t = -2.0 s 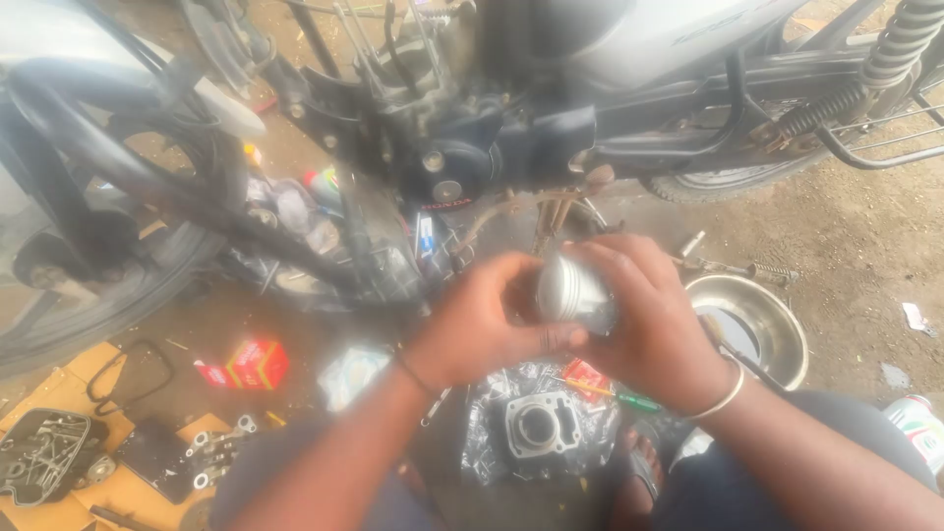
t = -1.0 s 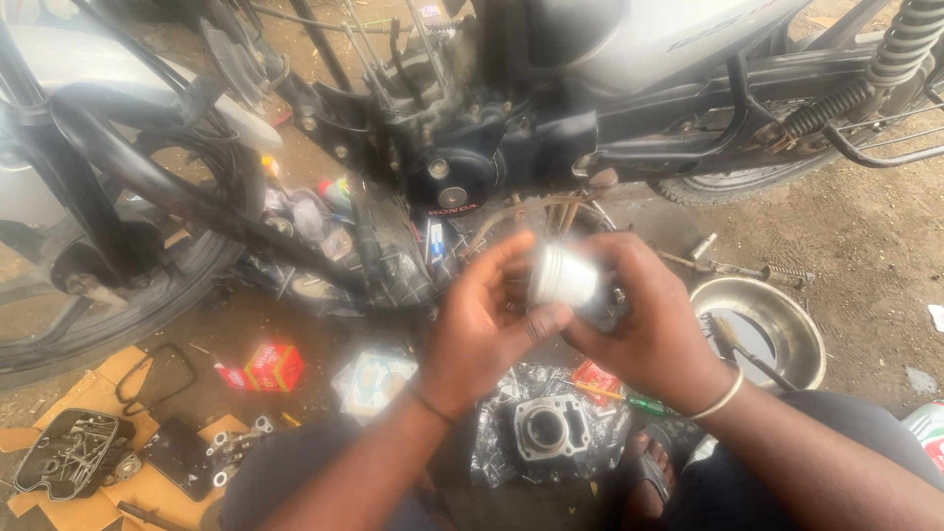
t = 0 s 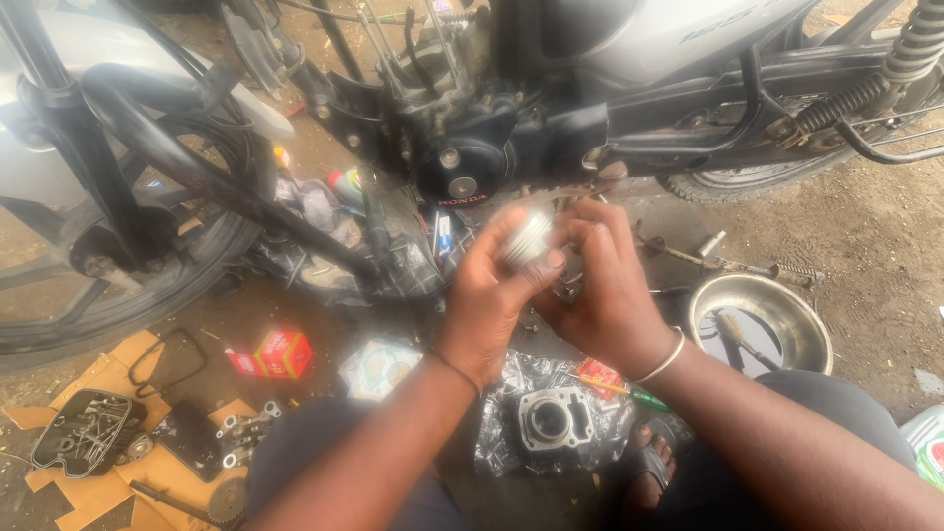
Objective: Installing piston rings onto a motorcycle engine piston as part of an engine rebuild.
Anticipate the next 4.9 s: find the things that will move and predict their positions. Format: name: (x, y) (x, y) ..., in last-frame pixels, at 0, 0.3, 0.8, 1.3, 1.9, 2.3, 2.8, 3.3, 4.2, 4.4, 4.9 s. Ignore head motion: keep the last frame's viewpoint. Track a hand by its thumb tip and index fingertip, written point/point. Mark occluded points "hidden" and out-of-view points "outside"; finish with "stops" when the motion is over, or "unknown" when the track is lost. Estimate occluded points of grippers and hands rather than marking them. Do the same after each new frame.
silver engine piston: (527, 240) (534, 240) (565, 274) (556, 276) (545, 285) (542, 269) (540, 270) (539, 274) (452, 425) (479, 398) (483, 407)
left hand: (555, 256)/(532, 209) (558, 275)/(529, 205) (575, 323)/(571, 225) (575, 324)/(546, 218) (547, 317)/(508, 203) (542, 299)/(491, 194) (546, 305)/(488, 201) (538, 307)/(493, 200) (488, 446)/(459, 403) (491, 402)/(486, 390) (514, 409)/(501, 399)
right hand: (538, 285)/(559, 234) (542, 285)/(574, 242) (593, 298)/(573, 227) (585, 300)/(564, 229) (561, 334)/(543, 236) (584, 343)/(529, 330) (578, 346)/(522, 326) (577, 336)/(558, 321) (643, 414)/(613, 388) (629, 412)/(595, 396) (610, 383)/(606, 379)

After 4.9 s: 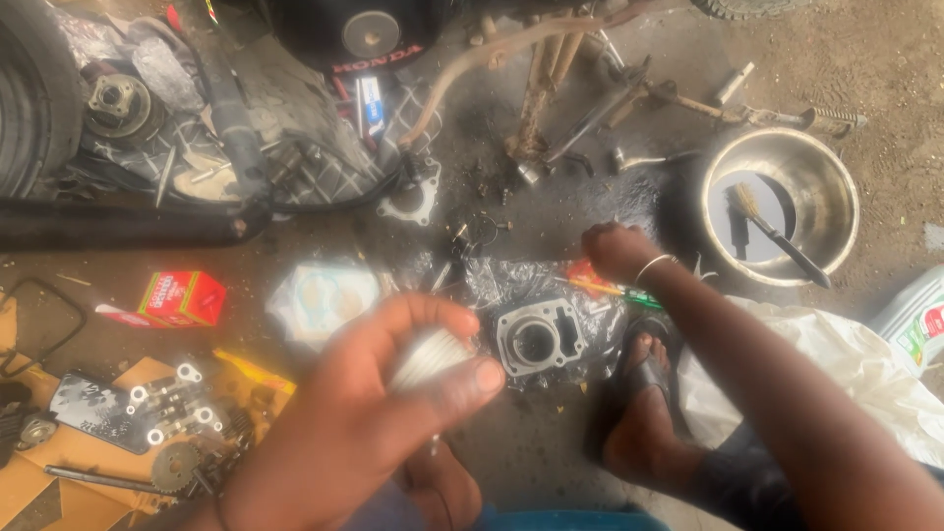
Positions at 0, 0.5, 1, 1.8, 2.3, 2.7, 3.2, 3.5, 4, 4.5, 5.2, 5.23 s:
silver engine piston: (435, 363) (454, 315) (479, 264) hidden hidden (491, 253) (490, 261) (499, 265) (475, 268) (520, 344) (477, 309) (468, 296)
red plastic piston ring packet: (588, 276) (582, 288) hidden hidden hidden (634, 500) outside hidden outside hidden hidden hidden
left hand: (482, 377)/(463, 336) (506, 306)/(481, 317) (534, 265)/(530, 255) (535, 265)/(531, 265) (526, 278)/(528, 273) (521, 264)/(519, 248) (530, 281)/(517, 274) (533, 280)/(515, 273) (513, 277)/(500, 278) (563, 366)/(539, 362) (494, 270)/(501, 274) (481, 266)/(481, 273)
right hand: (598, 255)/(592, 250) (622, 210)/(616, 207) (623, 241)/(609, 243) (565, 277)/(553, 260) (564, 283)/(566, 275) (562, 277)/(549, 267) (562, 284)/(553, 276) (559, 280)/(557, 277) (537, 277)/(533, 268) (585, 364)/(570, 348) (628, 304)/(613, 289) (629, 284)/(619, 272)

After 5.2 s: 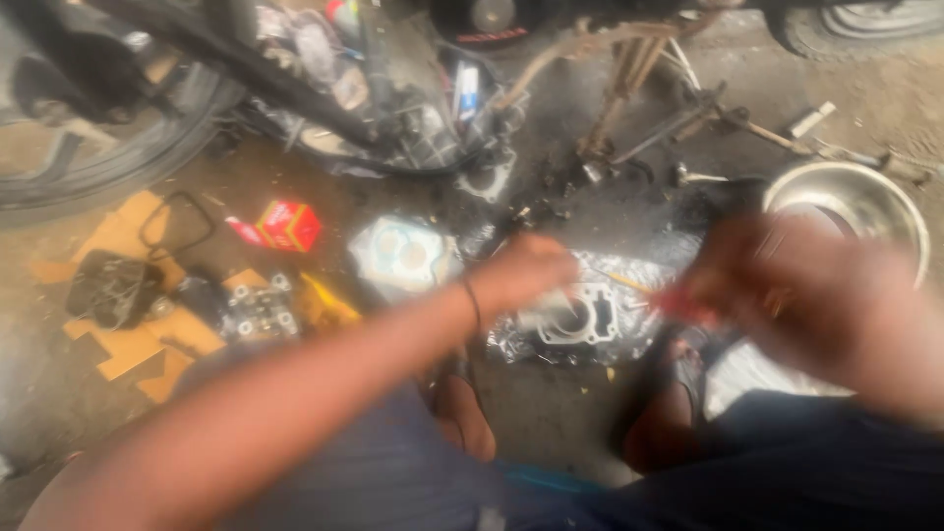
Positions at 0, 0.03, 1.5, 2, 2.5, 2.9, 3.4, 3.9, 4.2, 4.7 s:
silver engine piston: (546, 305) (538, 294) hidden hidden hidden hidden (582, 310) hidden hidden hidden
red plastic piston ring packet: (684, 305) (693, 283) (720, 218) (711, 213) (619, 416) (574, 407) (514, 324) (547, 299) (557, 290) (594, 286)
yellow screwdriver with green handle: (637, 288) (637, 288) (637, 288) (637, 288) (655, 323) (667, 346) (679, 370) (696, 322) (747, 319) (690, 366)
left hand: (574, 270)/(577, 278) (560, 268)/(557, 276) (711, 167)/(717, 156) (693, 173)/(683, 169) (615, 345)/(604, 344) (568, 331)/(566, 333) (476, 284)/(473, 287) (513, 251)/(506, 244) (528, 265)/(534, 226) (578, 275)/(581, 253)
right hand: (699, 312)/(688, 296) (705, 293)/(698, 280) (725, 194)/(728, 179) (714, 185)/(720, 172) (638, 352)/(645, 329) (597, 352)/(600, 330) (689, 391)/(684, 380) (700, 336)/(696, 330) (720, 308)/(707, 316) (650, 345)/(652, 365)

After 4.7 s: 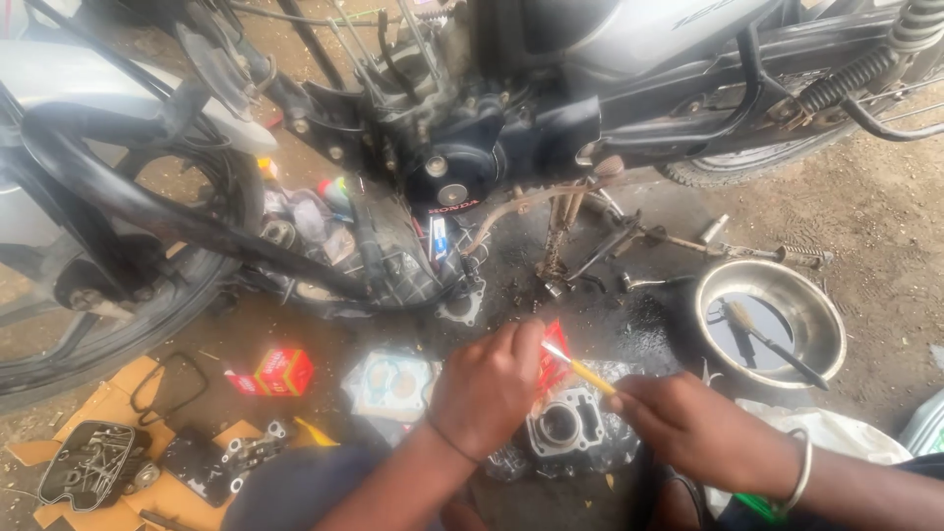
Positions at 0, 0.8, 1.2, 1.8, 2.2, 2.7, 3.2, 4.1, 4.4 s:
red plastic piston ring packet: (550, 361) (547, 354) (561, 381) (556, 396) (549, 386) (557, 393) (540, 372) (553, 371) (553, 372)
yellow screwdriver with green handle: (649, 416) (731, 350) (611, 363) (584, 356) (579, 354) (590, 356) (637, 376) (617, 354) (626, 329)
left hand: (535, 354)/(532, 335) (515, 332)/(516, 322) (534, 334)/(537, 334) (548, 343)/(539, 333) (536, 332)/(539, 331) (533, 338)/(534, 328) (506, 324)/(511, 320) (521, 327)/(525, 323) (509, 326)/(511, 326)
right hand: (612, 404)/(622, 424) (683, 334)/(679, 339) (575, 371)/(564, 338) (564, 365)/(553, 343) (565, 370)/(547, 346) (559, 374)/(526, 342) (598, 414)/(588, 400) (581, 363)/(584, 364) (591, 334)/(601, 334)

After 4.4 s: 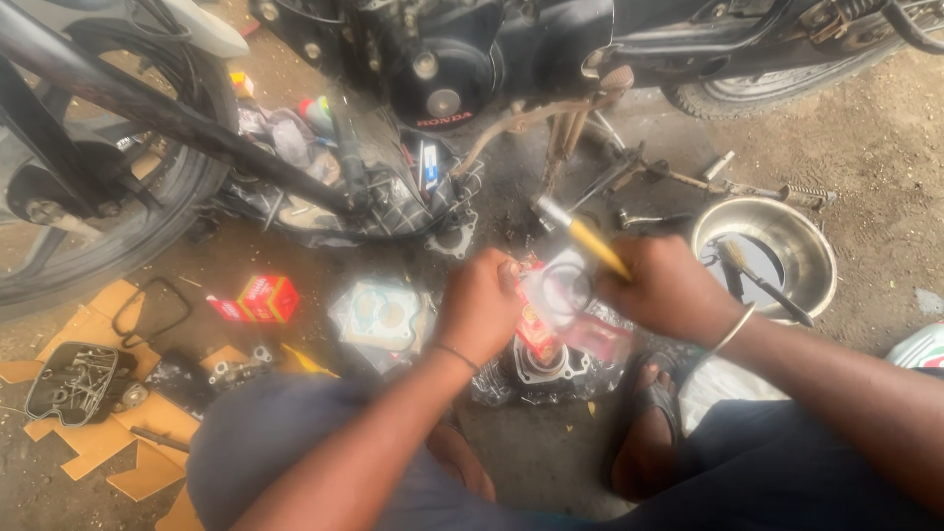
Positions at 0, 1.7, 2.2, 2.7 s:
yellow screwdriver with green handle: (631, 277) (619, 347) (623, 352) (625, 342)
right hand: (597, 280)/(607, 281) (624, 358)/(628, 360) (630, 362)/(629, 353) (599, 362)/(587, 333)

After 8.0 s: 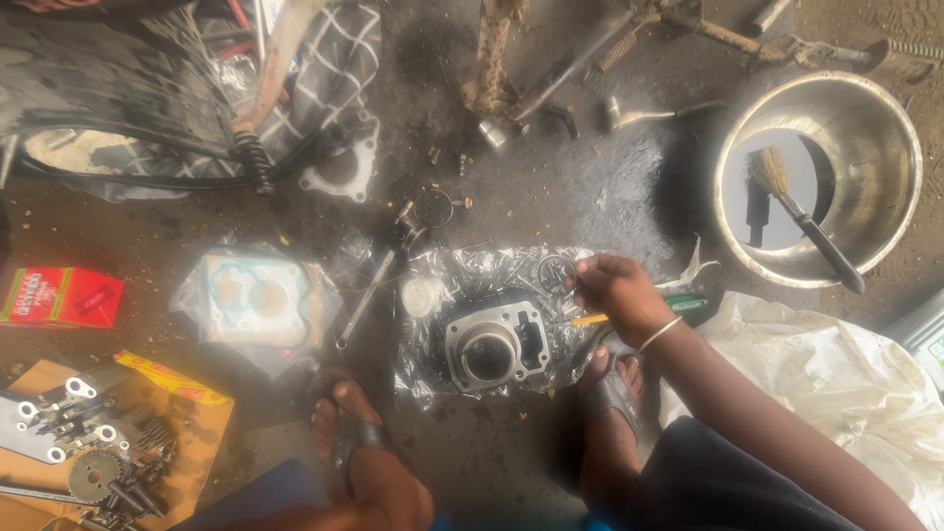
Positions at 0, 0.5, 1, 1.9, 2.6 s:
thin metal piston ring: (556, 274) (578, 274) (570, 273) (535, 254) (697, 125)
right hand: (579, 265)/(573, 276) (585, 271)/(575, 280) (583, 283)/(574, 271) (581, 282)/(581, 278) (719, 164)/(688, 165)

